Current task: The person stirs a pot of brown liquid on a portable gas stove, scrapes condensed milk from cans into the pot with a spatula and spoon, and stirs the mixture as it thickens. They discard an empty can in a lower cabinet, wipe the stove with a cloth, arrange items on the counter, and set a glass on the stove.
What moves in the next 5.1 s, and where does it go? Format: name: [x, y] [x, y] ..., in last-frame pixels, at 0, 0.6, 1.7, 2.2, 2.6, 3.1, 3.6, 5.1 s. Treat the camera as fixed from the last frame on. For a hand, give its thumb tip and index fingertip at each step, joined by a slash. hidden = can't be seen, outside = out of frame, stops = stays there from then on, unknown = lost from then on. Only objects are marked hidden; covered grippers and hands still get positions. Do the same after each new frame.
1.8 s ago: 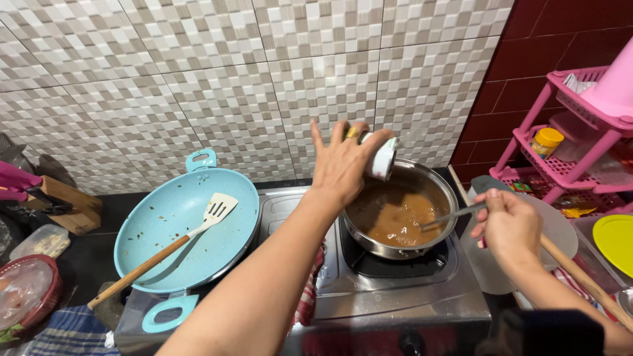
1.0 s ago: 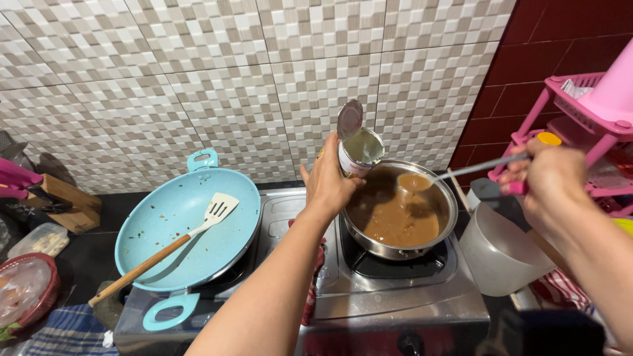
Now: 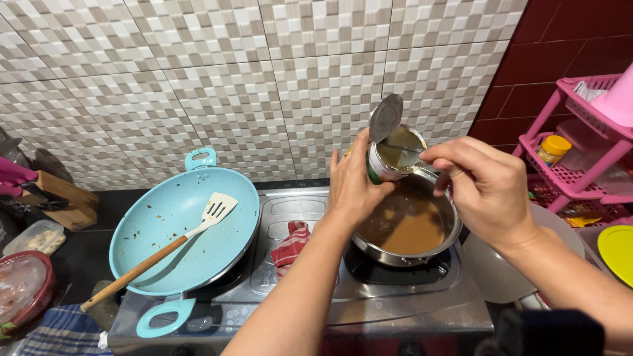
white and green labelled can: [396, 153] [396, 173] [392, 178] [368, 165] [363, 166] [388, 166] [400, 161] [405, 185]
long metal spoon: [415, 151] [435, 161] [440, 203] [435, 231] [450, 208] [480, 132] [444, 163] [477, 212]
left hand: [393, 187]/[374, 125] [373, 190]/[407, 148] [378, 168]/[411, 158] [364, 197]/[348, 142] [364, 197]/[344, 144] [392, 200]/[372, 142] [398, 192]/[379, 133] [396, 182]/[423, 167]
right hand: [449, 159]/[429, 154] [472, 148]/[454, 156] [471, 197]/[458, 199] [465, 211]/[453, 220] [514, 189]/[494, 198] [564, 103]/[538, 114] [469, 156]/[450, 155] [542, 219]/[518, 218]

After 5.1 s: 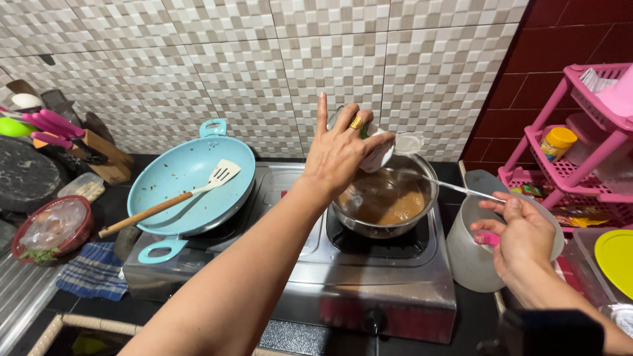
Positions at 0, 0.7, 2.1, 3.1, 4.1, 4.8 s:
white and green labelled can: [375, 150] [331, 134] outside outside [378, 140] [357, 131]
long metal spoon: [455, 188] [444, 179] [100, 283] [27, 206] [444, 185] [437, 180]
left hand: [366, 147]/[392, 135] [350, 145]/[302, 114] outside outside [371, 128]/[400, 123] [365, 155]/[346, 107]
right hand: [515, 196]/[494, 195] [496, 212]/[482, 206] [142, 313]/[139, 313] [97, 244]/[99, 227] [473, 216]/[474, 206] [474, 214]/[464, 205]

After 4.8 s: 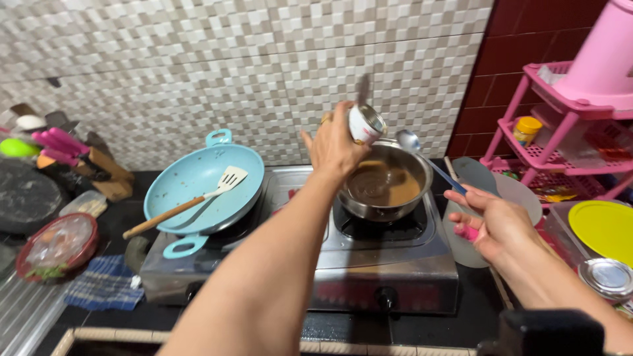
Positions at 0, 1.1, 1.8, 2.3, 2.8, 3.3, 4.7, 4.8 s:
white and green labelled can: [364, 125] outside outside outside outside outside hidden hidden
long metal spoon: [435, 167] [151, 248] outside outside outside outside [348, 178] [361, 174]
left hand: [371, 147]/[351, 104] outside outside outside outside outside [347, 210]/[355, 207] [353, 204]/[362, 201]
right hand: [472, 194]/[461, 188] [197, 276]/[189, 269] outside outside outside outside [510, 252]/[505, 250] [531, 249]/[527, 250]

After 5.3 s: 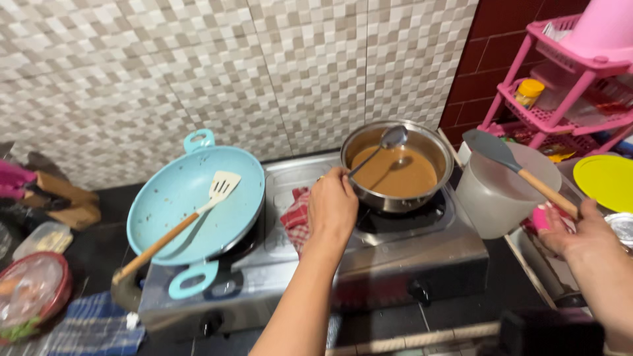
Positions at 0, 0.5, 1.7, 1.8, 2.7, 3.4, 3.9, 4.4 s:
long metal spoon: [370, 156] [337, 130] [325, 152] [333, 160] [343, 138] [344, 144] [339, 130] [345, 129]
gray silicone spatula with wooden handle: [532, 179] [533, 115] [452, 155] [447, 157] [457, 143] [460, 169] [474, 143] [404, 133]
left hand: [344, 175]/[346, 171] [315, 147]/[318, 146] [318, 181]/[322, 177] [321, 188]/[324, 186] [329, 147]/[336, 144] [329, 153]/[331, 147] [326, 145]/[336, 136] [343, 148]/[351, 133]
right hand: [587, 201]/[565, 208] [582, 125]/[576, 128] [477, 147]/[485, 142] [472, 146]/[481, 139] [484, 135]/[496, 134] [501, 158]/[506, 162] [522, 136]/[533, 138] [437, 138]/[452, 134]

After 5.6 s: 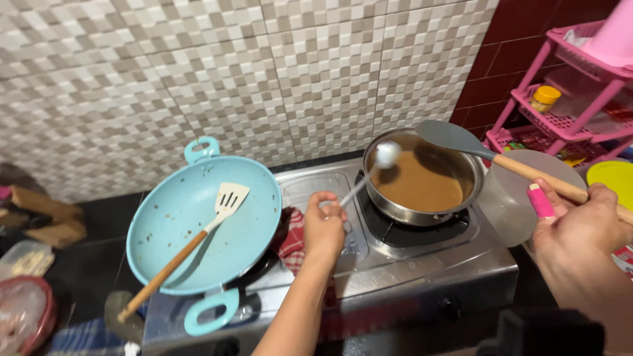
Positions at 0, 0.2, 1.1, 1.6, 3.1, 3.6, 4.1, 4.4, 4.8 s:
long metal spoon: [360, 183] [329, 209] [342, 226] [343, 238] stops
gray silicone spatula with wooden handle: [519, 169] [516, 173] [490, 169] [479, 161] stops
red and white labelled can: [625, 259] [625, 259] [625, 259] [625, 259] outside outside outside [574, 218] [406, 195]
left hand: [337, 204]/[335, 198] [316, 236]/[315, 236] [362, 263]/[343, 247] [544, 225]/[546, 212] outside/[623, 222] outside outside/[613, 205] outside/[524, 179] [447, 225]/[360, 156]
right hand: [600, 187]/[599, 195] [576, 165]/[593, 170] [509, 158]/[528, 154] [535, 177]/[528, 172] outside outside outside [624, 203]/[608, 192] [470, 170]/[453, 169]

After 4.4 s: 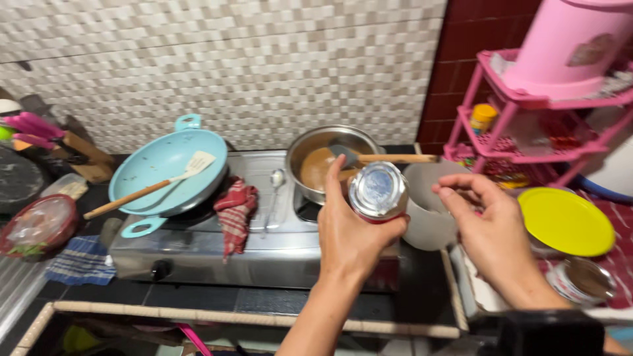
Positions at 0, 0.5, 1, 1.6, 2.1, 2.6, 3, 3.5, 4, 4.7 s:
gray silicone spatula with wooden handle: [381, 158] [381, 158] [381, 158] [381, 158] [381, 158] [405, 155] [369, 146] [383, 154] [386, 140] [401, 141]
red and white labelled can: [378, 194] [256, 158] [233, 152] [239, 140] [231, 127] [236, 130] [248, 133] [251, 134] [260, 136] [289, 129]
left hand: [404, 221]/[340, 156] [273, 181]/[229, 125] [246, 173]/[216, 124] [248, 156]/[237, 123] [240, 142]/[224, 111] [249, 145]/[227, 114] [260, 148]/[240, 115] [264, 149]/[244, 118] [269, 149]/[250, 117] [288, 141]/[290, 101]
right hand: [447, 195]/[444, 186] [294, 142]/[293, 142] [268, 134]/[266, 138] [266, 135]/[258, 126] [333, 112]/[342, 91] [434, 140]/[436, 146] [390, 132]/[389, 134] [406, 132]/[408, 133] [403, 127]/[411, 129] [417, 128]/[416, 130]

